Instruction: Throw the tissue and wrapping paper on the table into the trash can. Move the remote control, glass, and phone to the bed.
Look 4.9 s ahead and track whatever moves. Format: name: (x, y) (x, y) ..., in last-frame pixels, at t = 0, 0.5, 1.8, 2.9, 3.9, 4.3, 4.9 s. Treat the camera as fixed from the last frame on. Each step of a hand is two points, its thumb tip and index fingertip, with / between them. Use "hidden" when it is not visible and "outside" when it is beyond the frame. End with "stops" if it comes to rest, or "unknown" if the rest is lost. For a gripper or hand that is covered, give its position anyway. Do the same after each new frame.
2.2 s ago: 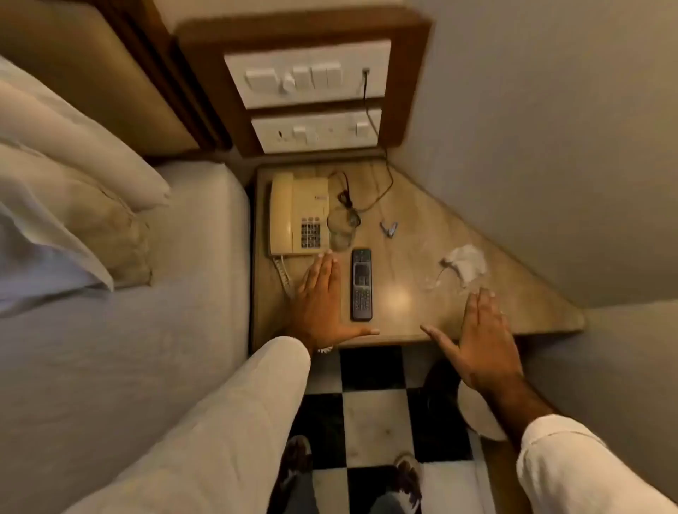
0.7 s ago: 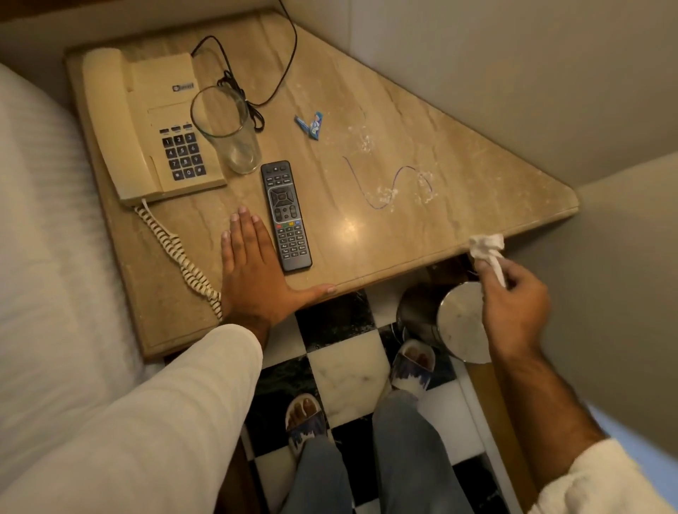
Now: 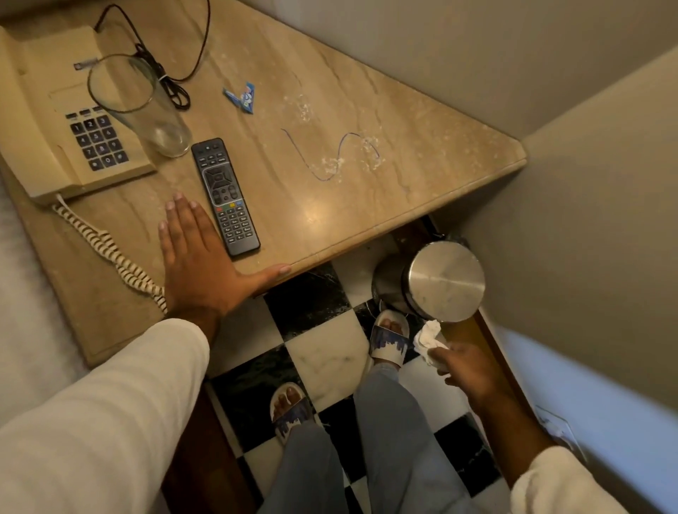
crumpled white tissue: (430, 340) (444, 283) hidden hidden hidden hidden hidden
small blue wrapper: (243, 100) (243, 100) (377, 234) hidden hidden hidden hidden
black remote control: (226, 197) (226, 197) (226, 197) (226, 197) (219, 177) (82, 214) outside
left hand: (286, 263)/(188, 203) (286, 264)/(191, 203) (288, 266)/(194, 202) (287, 265)/(193, 203) (251, 195)/(204, 182) (106, 233)/(53, 212) outside
right hand: (430, 353)/(433, 357) (439, 296)/(444, 301) (378, 239)/(377, 233) (372, 239)/(379, 211) (258, 195)/(259, 147) stops

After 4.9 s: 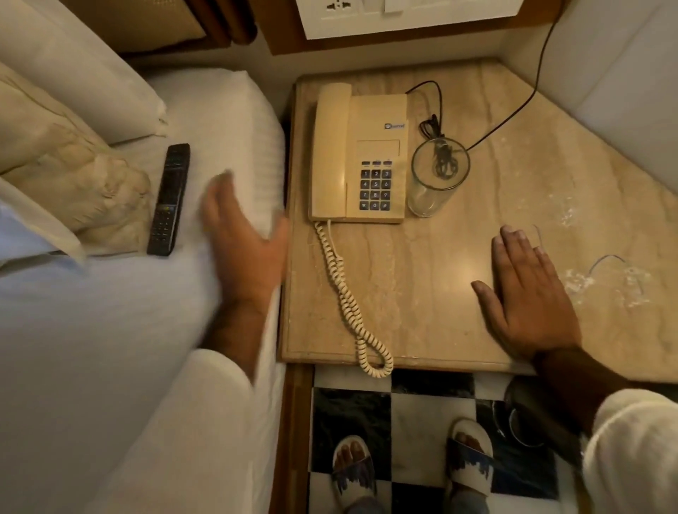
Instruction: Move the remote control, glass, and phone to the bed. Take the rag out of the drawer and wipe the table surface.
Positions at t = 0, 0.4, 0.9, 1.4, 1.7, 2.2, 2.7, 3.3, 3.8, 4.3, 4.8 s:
clear drinking glass: (436, 176) (441, 173) (197, 187) (181, 186) (179, 200) stops
beige corded telephone: (359, 156) (359, 156) (359, 156) (359, 156) (359, 161) (324, 225) (106, 361) (131, 341) stops
wooden drawer: hidden hidden hidden hidden hidden hidden hidden hidden hidden (430, 371) (416, 412)
left hand: (282, 209)/(231, 174) (460, 192)/(417, 160) (231, 174)/(184, 174) (215, 162)/(153, 153) (332, 162)/(303, 167) (295, 230)/(276, 227) (42, 383)/(58, 366) (314, 347)/(277, 297) (374, 269)/(334, 232) stops
right hand: (483, 280)/(506, 236) (481, 281)/(505, 237) (481, 281)/(504, 235) (479, 277)/(500, 235) (411, 198)/(415, 180) (380, 259)/(376, 243) (155, 391)/(169, 370) (358, 288)/(395, 241) (413, 291)/(430, 240) (409, 357)/(410, 352) (415, 422)/(409, 420)

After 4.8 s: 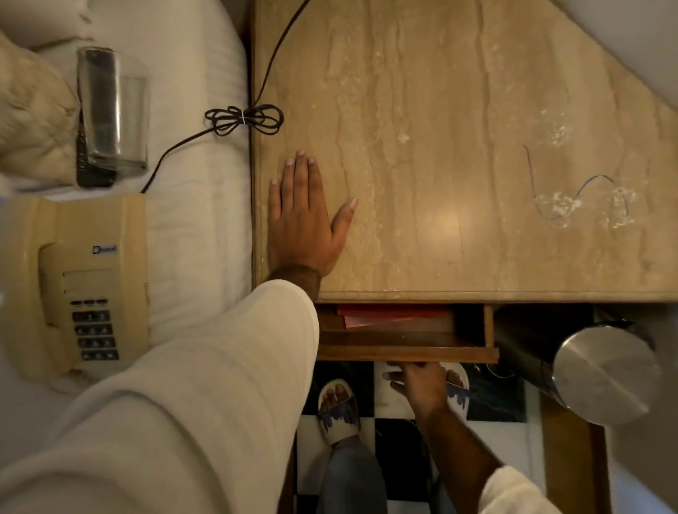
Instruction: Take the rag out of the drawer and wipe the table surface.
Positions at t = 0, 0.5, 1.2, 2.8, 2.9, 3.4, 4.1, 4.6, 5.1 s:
folded red rag: (390, 315) (378, 316) (399, 311) (423, 188) (423, 188) (423, 143) (662, 242) (511, 230) (584, 248)
thin blue thread: (577, 194) (577, 194) (577, 194) (577, 194) (577, 194) (577, 194) (572, 199) (633, 196) (633, 196)
right hand: (396, 358)/(390, 357) (424, 306)/(427, 316) (407, 308)/(401, 275) (477, 270)/(427, 281) (427, 268)/(400, 280) (362, 138)/(400, 83) (628, 184)/outside (452, 216)/(503, 164) (531, 233)/(574, 183)

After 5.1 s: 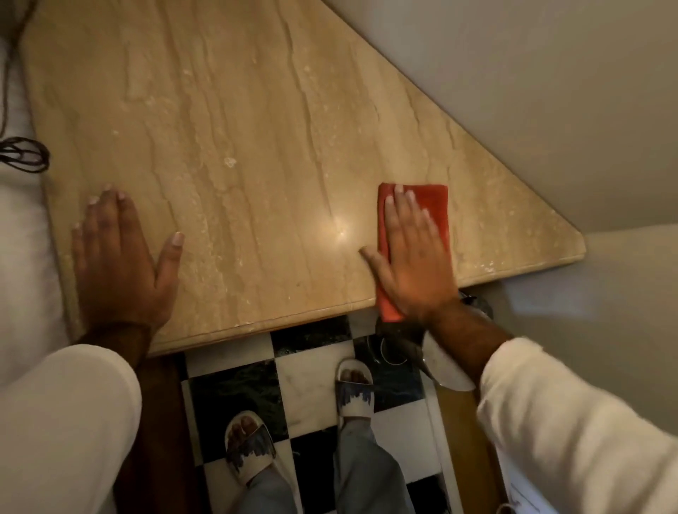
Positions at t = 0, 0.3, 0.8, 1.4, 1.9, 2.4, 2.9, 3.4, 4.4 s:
folded red rag: (414, 249) (416, 198) (334, 168) (497, 225) (459, 226) (425, 199) (540, 242) (510, 248) (171, 89)
right hand: (366, 244)/(394, 194) (376, 190)/(406, 146) (292, 183)/(292, 128) (476, 208)/(515, 188) (437, 212)/(472, 184) (401, 186)/(424, 149) (522, 240)/(551, 216) (493, 255)/(510, 217) (116, 101)/(119, 51)

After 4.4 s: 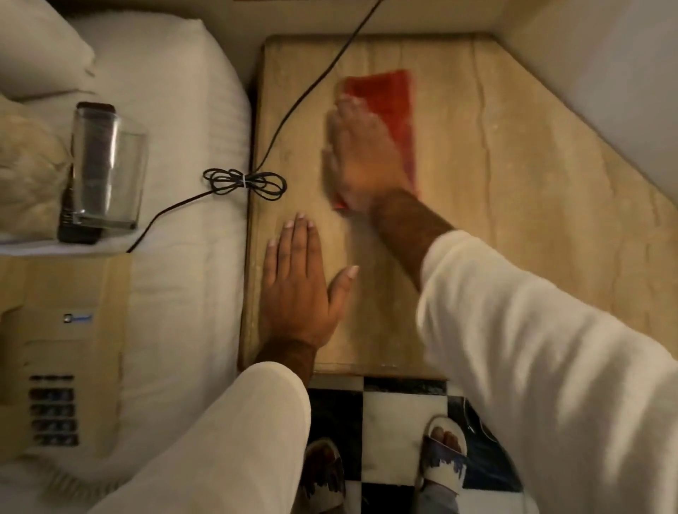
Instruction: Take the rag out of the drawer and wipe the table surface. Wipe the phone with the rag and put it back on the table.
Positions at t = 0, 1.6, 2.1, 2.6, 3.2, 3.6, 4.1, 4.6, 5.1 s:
beige corded telephone: (48, 355) (23, 367) (203, 345) (361, 56) (331, 128) (330, 122) stops
folded red rag: (376, 140) (565, 218) (565, 218) (565, 218) (565, 218) (563, 220) (430, 178) (296, 147) (303, 68)
right hand: (330, 146)/(339, 105) (71, 370)/(121, 354) (298, 367)/(295, 322) (428, 124)/(429, 86) (389, 152)/(397, 123) (555, 211)/(577, 215) (502, 160)/(465, 178) (331, 197)/(379, 92) (334, 208)/(374, 94)

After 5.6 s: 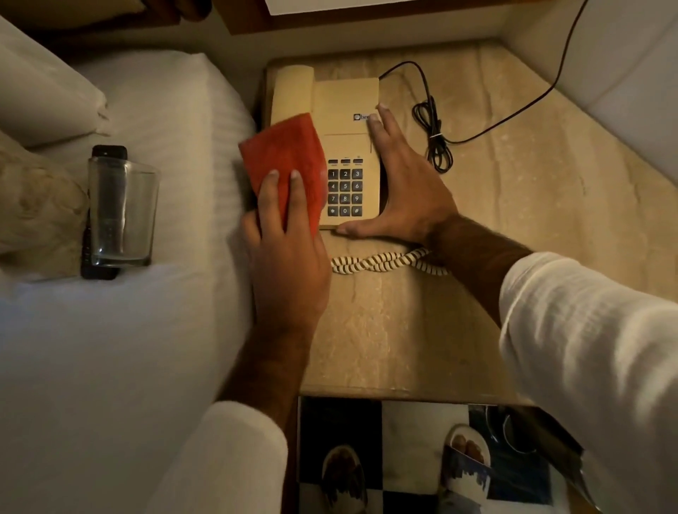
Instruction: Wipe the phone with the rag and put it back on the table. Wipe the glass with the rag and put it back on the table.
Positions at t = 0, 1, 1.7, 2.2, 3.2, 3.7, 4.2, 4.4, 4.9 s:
clear drinking glass: (123, 213) (123, 213) (123, 213) (123, 213) (128, 206) (497, 291) (482, 278) (475, 256) (473, 256)
folded red rag: (288, 180) (336, 223) (299, 89) (340, 276) (349, 295) (344, 273) (450, 252) (454, 218) (416, 220)
left hand: (311, 225)/(289, 175) (352, 260)/(338, 207) (302, 121)/(303, 63) (367, 317)/(343, 268) (163, 215)/(81, 180) (416, 304)/(357, 249) (478, 278)/(443, 221) (473, 239)/(452, 203) (439, 230)/(438, 212)
right hand: (333, 230)/(374, 114) (332, 224)/(379, 113) (332, 231)/(372, 115) (378, 216)/(415, 125) (494, 247)/(507, 205) (510, 248)/(469, 245) (474, 268)/(432, 255) (481, 241)/(438, 232) (456, 222)/(449, 218)

